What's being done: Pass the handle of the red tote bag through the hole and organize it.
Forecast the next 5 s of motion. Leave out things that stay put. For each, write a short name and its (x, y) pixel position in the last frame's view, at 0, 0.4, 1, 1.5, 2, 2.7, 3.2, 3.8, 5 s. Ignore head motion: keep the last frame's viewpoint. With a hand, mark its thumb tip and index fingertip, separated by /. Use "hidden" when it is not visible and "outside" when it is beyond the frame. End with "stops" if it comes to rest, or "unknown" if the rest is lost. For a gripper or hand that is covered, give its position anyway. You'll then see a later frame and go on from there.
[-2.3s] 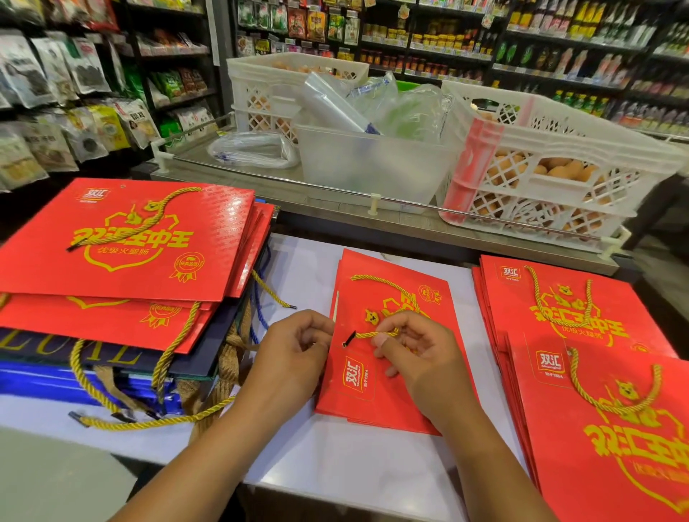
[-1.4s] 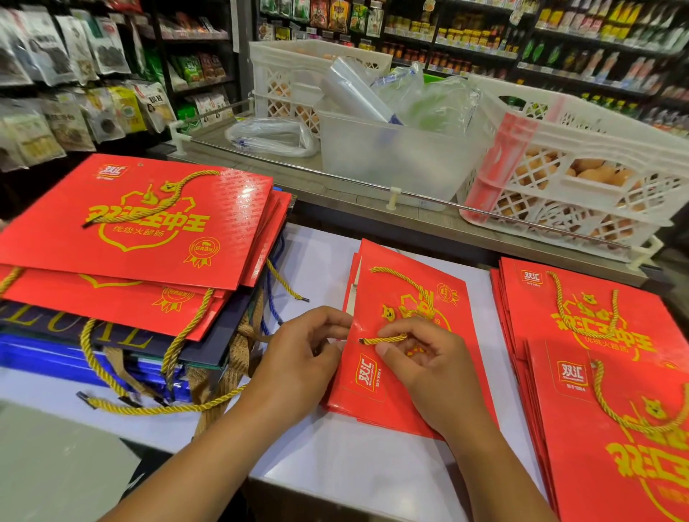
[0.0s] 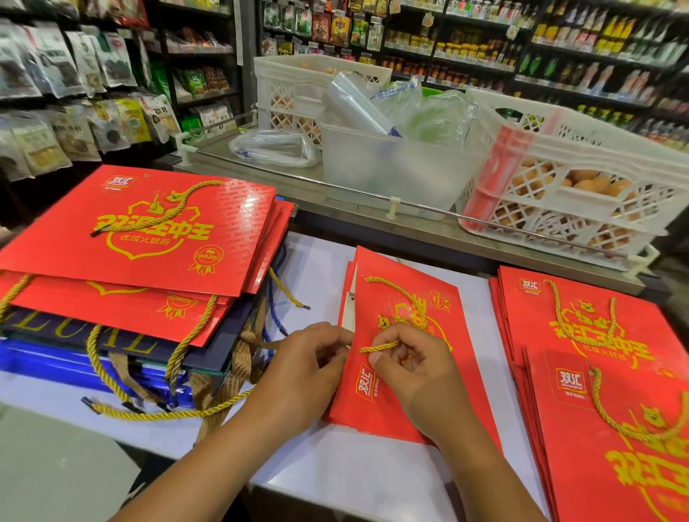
red paper tote bag with gold rope handles: (409, 342) (403, 345) (396, 345) (392, 343) (421, 303) (450, 357) (404, 342) (397, 364) (406, 359)
left hand: (346, 351)/(367, 348) (337, 347)/(351, 353) (345, 345)/(358, 334) (321, 341)/(340, 328) (319, 318)/(330, 296) (342, 334)/(338, 363) (353, 331)/(359, 352) (339, 334)/(348, 340) (321, 331)/(338, 325)
right hand: (370, 356)/(372, 354) (384, 338)/(380, 355) (460, 329)/(463, 319) (431, 464)/(380, 363) (511, 343)/(483, 326) (512, 265)/(507, 264) (361, 350)/(328, 318) (409, 317)/(403, 318) (381, 331)/(375, 334)

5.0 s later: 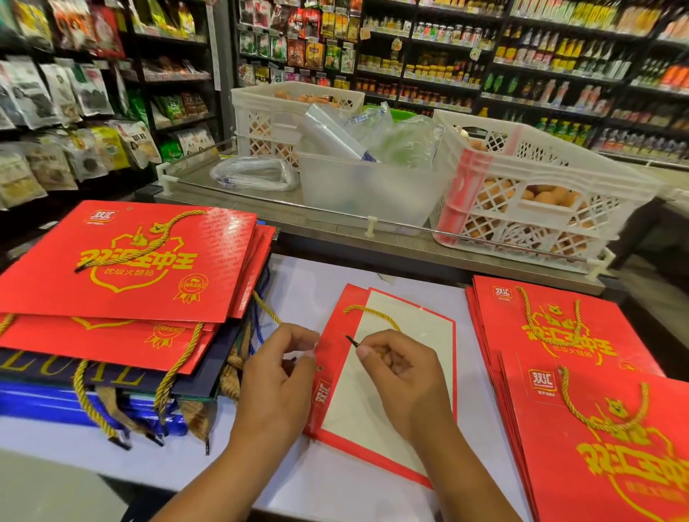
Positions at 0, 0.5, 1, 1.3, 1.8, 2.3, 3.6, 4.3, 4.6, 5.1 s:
red paper tote bag with gold rope handles: (388, 371) (394, 365) (396, 364) (394, 364) (390, 364) (389, 366) (383, 364) (387, 365) (382, 357) (389, 349)
left hand: (306, 351)/(321, 343) (299, 378)/(328, 365) (337, 369)/(337, 367) (343, 368)/(343, 364) (338, 365)/(343, 362) (336, 365)/(344, 363) (340, 366)/(343, 373) (342, 366)/(333, 354) (331, 362)/(340, 367) (347, 324)/(360, 327)
right hand: (363, 347)/(357, 350) (370, 343)/(364, 350) (369, 348)/(364, 357) (364, 355)/(361, 361) (359, 351)/(359, 355) (358, 354)/(355, 358) (350, 363)/(343, 355) (356, 353)/(348, 353) (378, 349)/(372, 337) (426, 447)/(418, 376)

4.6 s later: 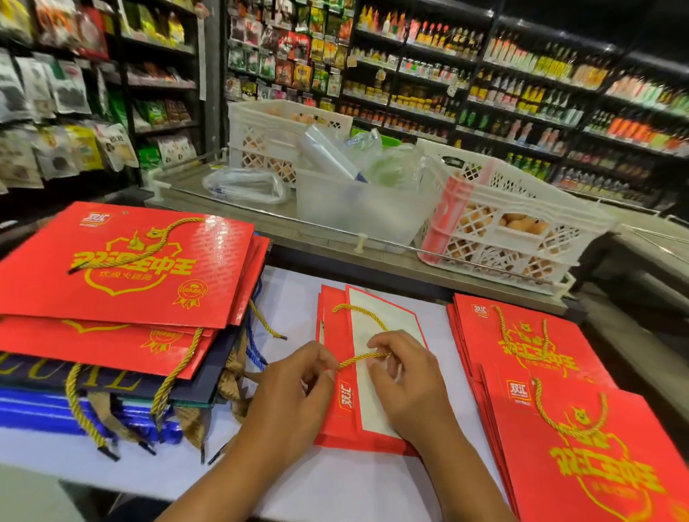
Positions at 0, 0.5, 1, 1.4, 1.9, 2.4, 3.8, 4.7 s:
red paper tote bag with gold rope handles: (377, 366) (397, 360) (499, 361) (498, 425) (581, 385) (572, 348) (554, 348) (543, 326)
left hand: (328, 370)/(338, 374) (350, 332)/(364, 335) (353, 322)/(351, 292) (362, 366)/(366, 374) (451, 347)/(430, 369) (497, 327)/(474, 335) (543, 391)/(527, 358) (49, 278)/(31, 248)
right hand: (372, 359)/(367, 347) (418, 452)/(414, 383) (563, 418)/(572, 391) (548, 457)/(554, 431) (632, 396)/(667, 449) (624, 364)/(626, 373) (561, 385)/(556, 364) (180, 328)/(184, 279)

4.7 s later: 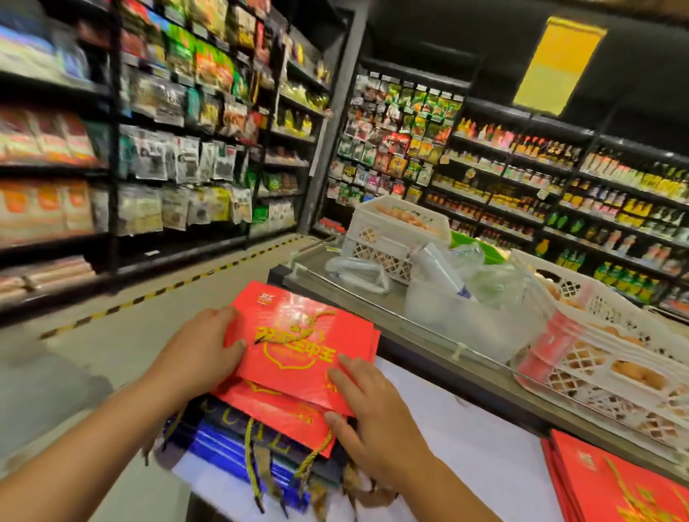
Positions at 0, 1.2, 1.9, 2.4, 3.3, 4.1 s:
red paper tote bag with gold rope handles: (296, 344) (449, 472) outside (464, 521) outside outside
left hand: (244, 344)/(235, 317) (412, 484)/(412, 449) outside (430, 502)/(425, 457) outside/(453, 502) outside/(460, 505)
right hand: (328, 410)/(331, 366) outside/(511, 519) outside/(472, 516) outside outside outside

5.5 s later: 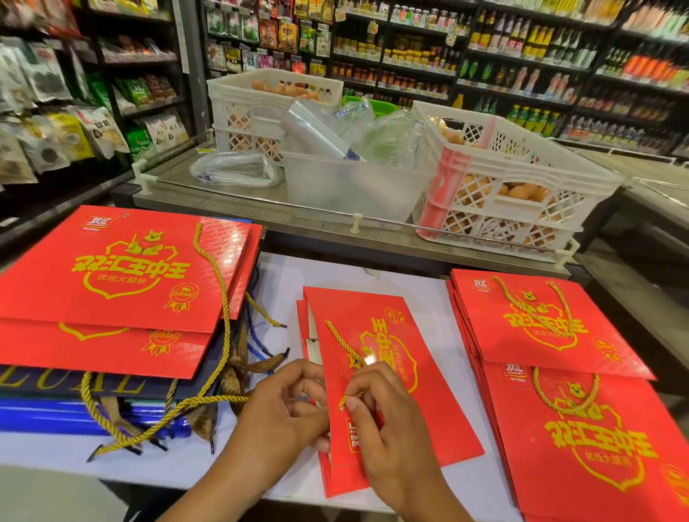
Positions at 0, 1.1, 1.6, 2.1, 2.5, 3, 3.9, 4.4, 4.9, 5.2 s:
red paper tote bag with gold rope handles: (382, 382) (377, 387) (369, 407) (384, 374) (434, 331) (372, 385) (367, 386) (369, 380) (380, 381) (383, 376)
left hand: (332, 416)/(329, 384) (317, 408)/(325, 356) (304, 417)/(309, 399) (312, 402)/(308, 359) (307, 398)/(325, 394) (324, 395)/(329, 409) (317, 395)/(317, 386) (306, 395)/(317, 364) (304, 401)/(317, 363) (319, 389)/(318, 362)
right hand: (351, 397)/(347, 400) (336, 438)/(337, 395) (369, 521)/(369, 437) (475, 447)/(453, 406) (556, 281)/(535, 271) (402, 310)/(383, 282) (391, 396)/(373, 355) (346, 387)/(338, 396) (352, 379)/(345, 372) (350, 375)/(347, 370)

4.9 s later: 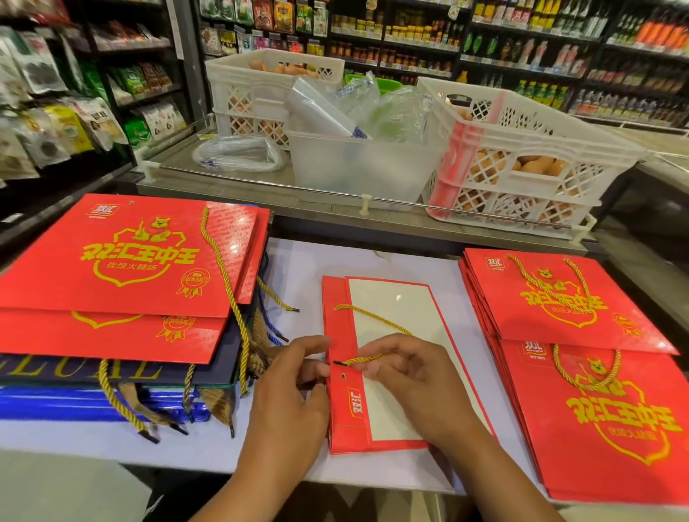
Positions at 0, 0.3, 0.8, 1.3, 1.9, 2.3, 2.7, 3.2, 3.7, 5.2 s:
red paper tote bag with gold rope handles: (398, 362) (402, 357) (407, 349) (409, 345) (403, 348) (401, 350) (401, 354) (404, 354) (408, 349) (485, 433)
left hand: (322, 383)/(334, 345) (337, 371)/(335, 345) (348, 360)/(359, 358) (355, 360)/(359, 358) (355, 368)/(355, 373) (353, 369)/(360, 378) (344, 374)/(364, 375) (347, 370)/(357, 379) (360, 374)/(368, 350) (377, 364)/(365, 357)
right hand: (370, 361)/(363, 354) (367, 356)/(364, 352) (385, 336)/(375, 345) (375, 346)/(369, 348) (363, 361)/(361, 358) (359, 363)/(357, 363) (369, 365)/(362, 362) (371, 356)/(365, 358) (374, 353)/(373, 342) (618, 462)/(600, 428)

